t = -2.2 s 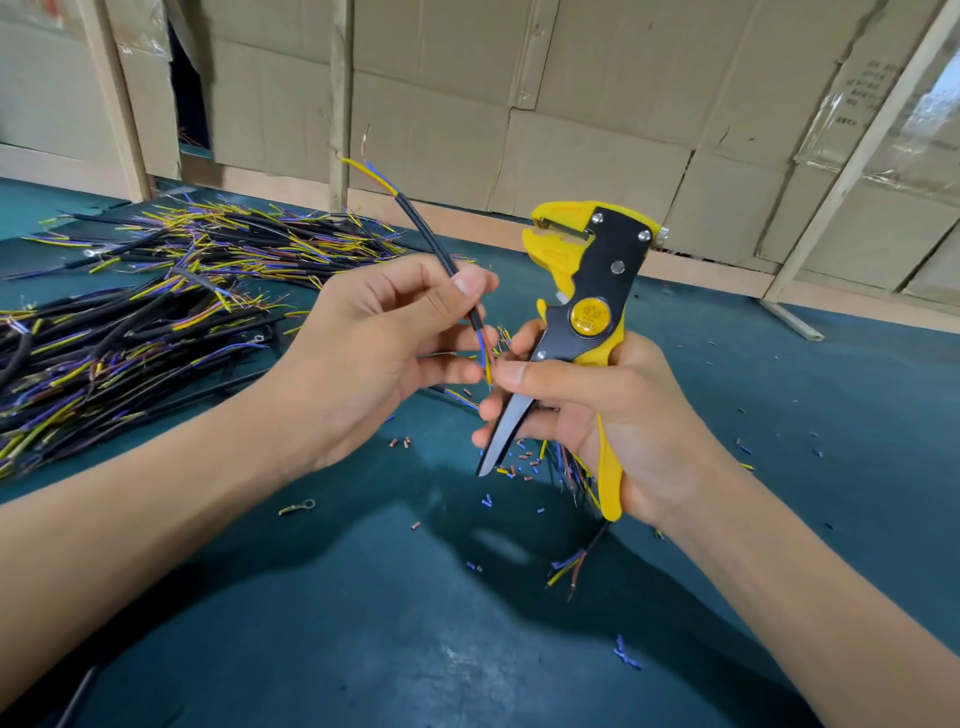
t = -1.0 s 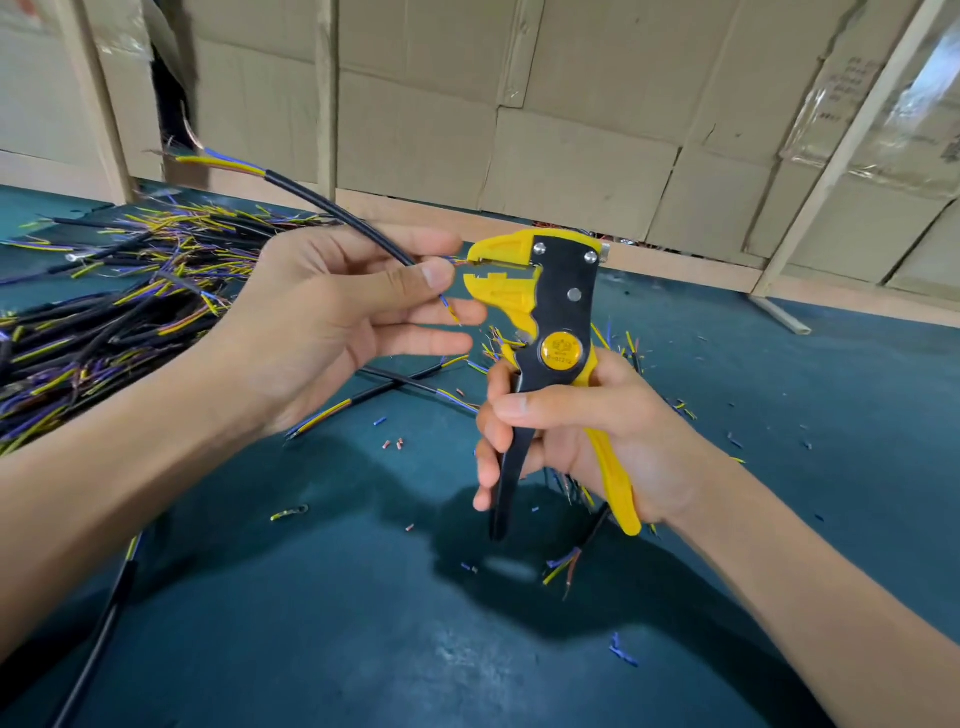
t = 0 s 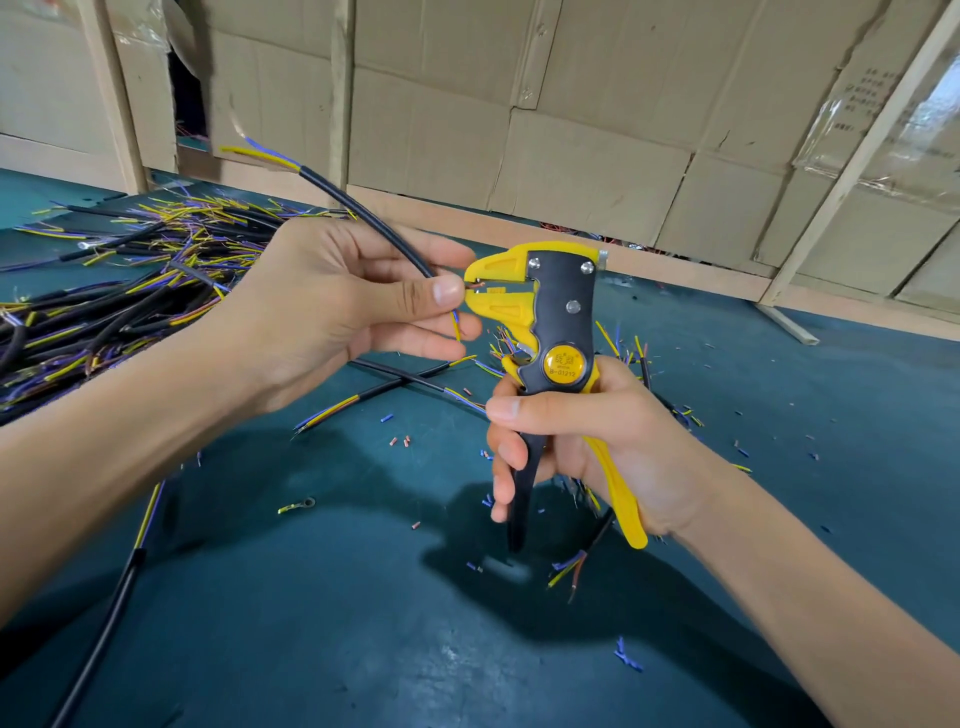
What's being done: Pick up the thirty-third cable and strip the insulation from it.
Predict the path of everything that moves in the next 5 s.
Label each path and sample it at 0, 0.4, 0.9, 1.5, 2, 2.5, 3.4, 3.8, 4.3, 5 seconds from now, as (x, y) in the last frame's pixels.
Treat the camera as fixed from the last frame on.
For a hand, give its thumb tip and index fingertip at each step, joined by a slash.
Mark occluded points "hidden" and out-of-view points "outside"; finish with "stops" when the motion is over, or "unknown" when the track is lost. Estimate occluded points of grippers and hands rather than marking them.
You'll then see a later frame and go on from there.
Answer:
yellow and black wire stripper: (564, 363) (562, 365) (561, 366) (558, 361) (559, 361) (560, 362) (564, 362) (571, 362) (568, 365) (578, 346)
short black cable with coloured wire ends: (360, 212) (364, 192) (362, 191) (367, 182) (363, 173) (355, 179) (353, 199) (349, 188) (358, 170) (389, 197)
left hand: (450, 297)/(470, 271) (448, 281)/(459, 248) (455, 278)/(452, 261) (451, 280)/(454, 262) (443, 268)/(451, 253) (451, 275)/(456, 259) (459, 265)/(465, 256) (445, 275)/(457, 259) (456, 272)/(457, 258) (464, 286)/(455, 286)
right hand: (489, 415)/(495, 433) (486, 417)/(500, 439) (483, 414)/(503, 441) (484, 411)/(499, 427) (491, 413)/(499, 429) (491, 413)/(493, 420) (493, 413)/(498, 424) (494, 412)/(507, 425) (490, 412)/(506, 431) (504, 407)/(538, 432)

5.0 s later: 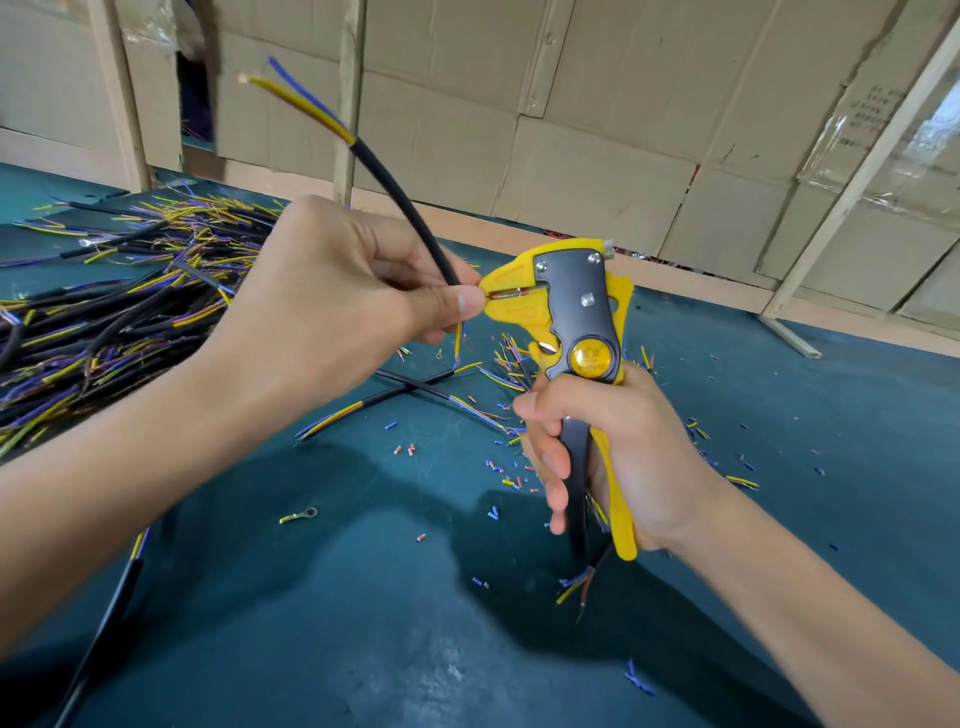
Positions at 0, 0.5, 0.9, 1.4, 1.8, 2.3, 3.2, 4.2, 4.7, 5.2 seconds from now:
yellow and black wire stripper: (591, 359) (568, 365) (597, 356) (640, 329) (626, 331) (663, 314) (636, 320) (660, 309) (594, 364) (582, 372)
short black cable with coloured wire ends: (402, 203) (396, 217) (384, 151) (374, 163) (430, 195) (380, 193) (413, 277) (435, 267) (395, 235) (390, 223)
left hand: (475, 294)/(467, 295) (469, 304)/(454, 332) (483, 278)/(422, 318) (493, 283)/(471, 356) (524, 325)/(479, 399) (469, 266)/(446, 316) (514, 314)/(521, 325) (528, 329)/(520, 350) (486, 249)/(483, 271) (499, 254)/(498, 283)
right hand: (515, 419)/(549, 445) (499, 414)/(533, 447) (520, 413)/(556, 436) (551, 329)/(520, 356) (522, 363)/(520, 388) (557, 340)/(547, 350) (535, 355)/(534, 356) (547, 351)/(565, 334) (503, 404)/(507, 405) (505, 393)/(513, 404)

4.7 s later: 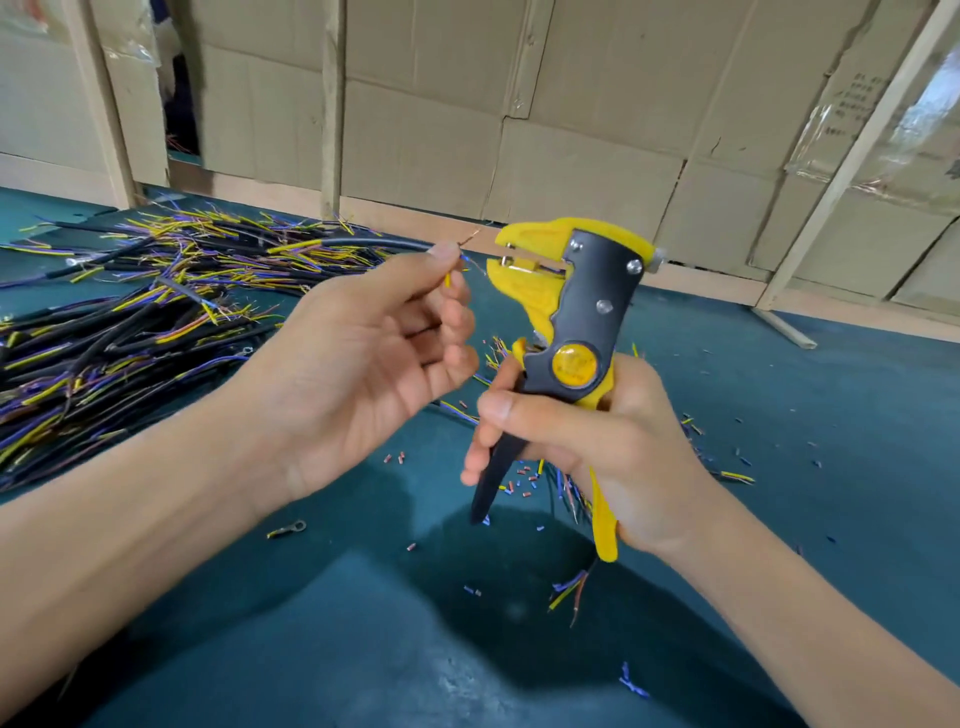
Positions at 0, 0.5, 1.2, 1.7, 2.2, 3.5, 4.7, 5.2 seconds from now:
yellow and black wire stripper: (574, 365) (564, 373) (556, 380) (559, 377) (571, 373) (567, 377) (581, 356) (594, 356)
short black cable with coloured wire ends: (367, 243) (360, 231) (347, 228) (336, 232) (339, 227) (311, 243) (333, 267) (322, 264)
left hand: (461, 253)/(458, 276) (474, 258)/(472, 287) (466, 260)/(469, 278) (473, 274)/(462, 301) (475, 272)/(470, 296) (460, 267)/(468, 298) (448, 290)/(464, 291) (476, 260)/(470, 320)
right hand: (485, 409)/(489, 409) (488, 397)/(496, 408) (479, 403)/(488, 410) (479, 401)/(489, 436) (480, 392)/(504, 451) (484, 398)/(504, 456) (505, 412)/(536, 450) (510, 410)/(551, 445)

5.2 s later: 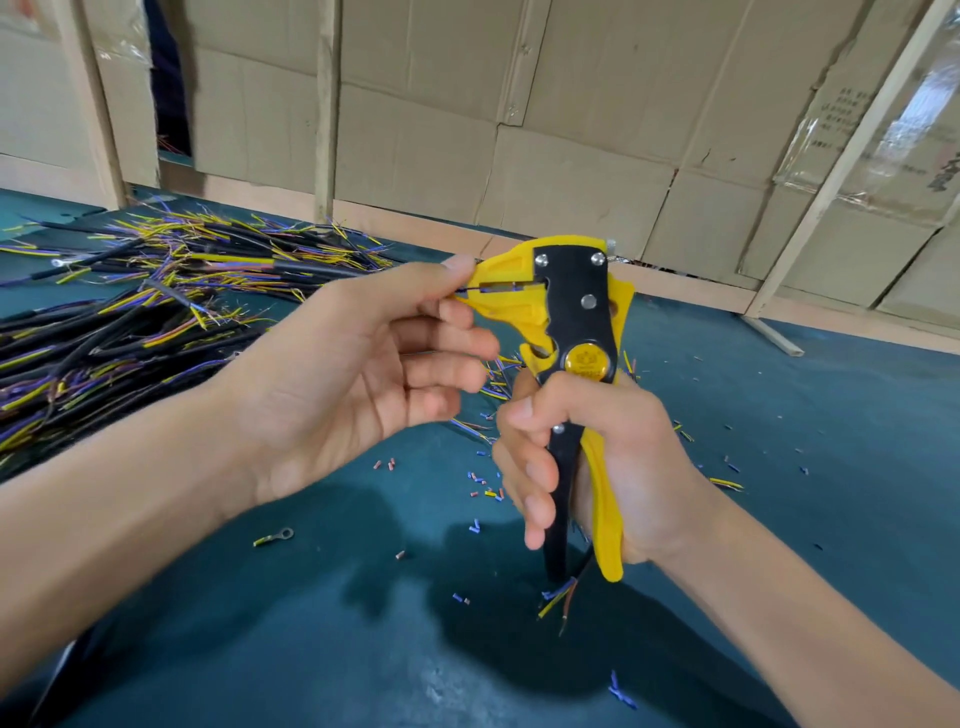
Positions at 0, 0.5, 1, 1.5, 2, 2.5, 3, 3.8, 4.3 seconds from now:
yellow and black wire stripper: (586, 365) (580, 363) (684, 300) (660, 300) (643, 310) (687, 302) (675, 347) (672, 354) (656, 346)
short black cable with coloured wire ends: (315, 270) (275, 292) (297, 251) (371, 263) (539, 362) (598, 328) (627, 407) (602, 405) (602, 405)
short black cable with coloured wire ends: hidden hidden hidden hidden (401, 360) (400, 377) (399, 390) (381, 374) (378, 384)
left hand: (470, 267)/(464, 327) (447, 264)/(404, 318) (443, 300)/(412, 342) (434, 350)/(460, 356) (515, 409)/(501, 426) (472, 380)/(434, 409) (395, 394)/(388, 365) (386, 391)/(406, 334) (376, 392)/(396, 366)
right hand: (503, 417)/(544, 453) (496, 409)/(530, 443) (598, 302)/(597, 332) (603, 314)/(548, 323) (545, 362)/(542, 346) (591, 320)/(598, 320) (614, 366)/(613, 379) (622, 381)/(606, 391) (641, 365)/(609, 366)

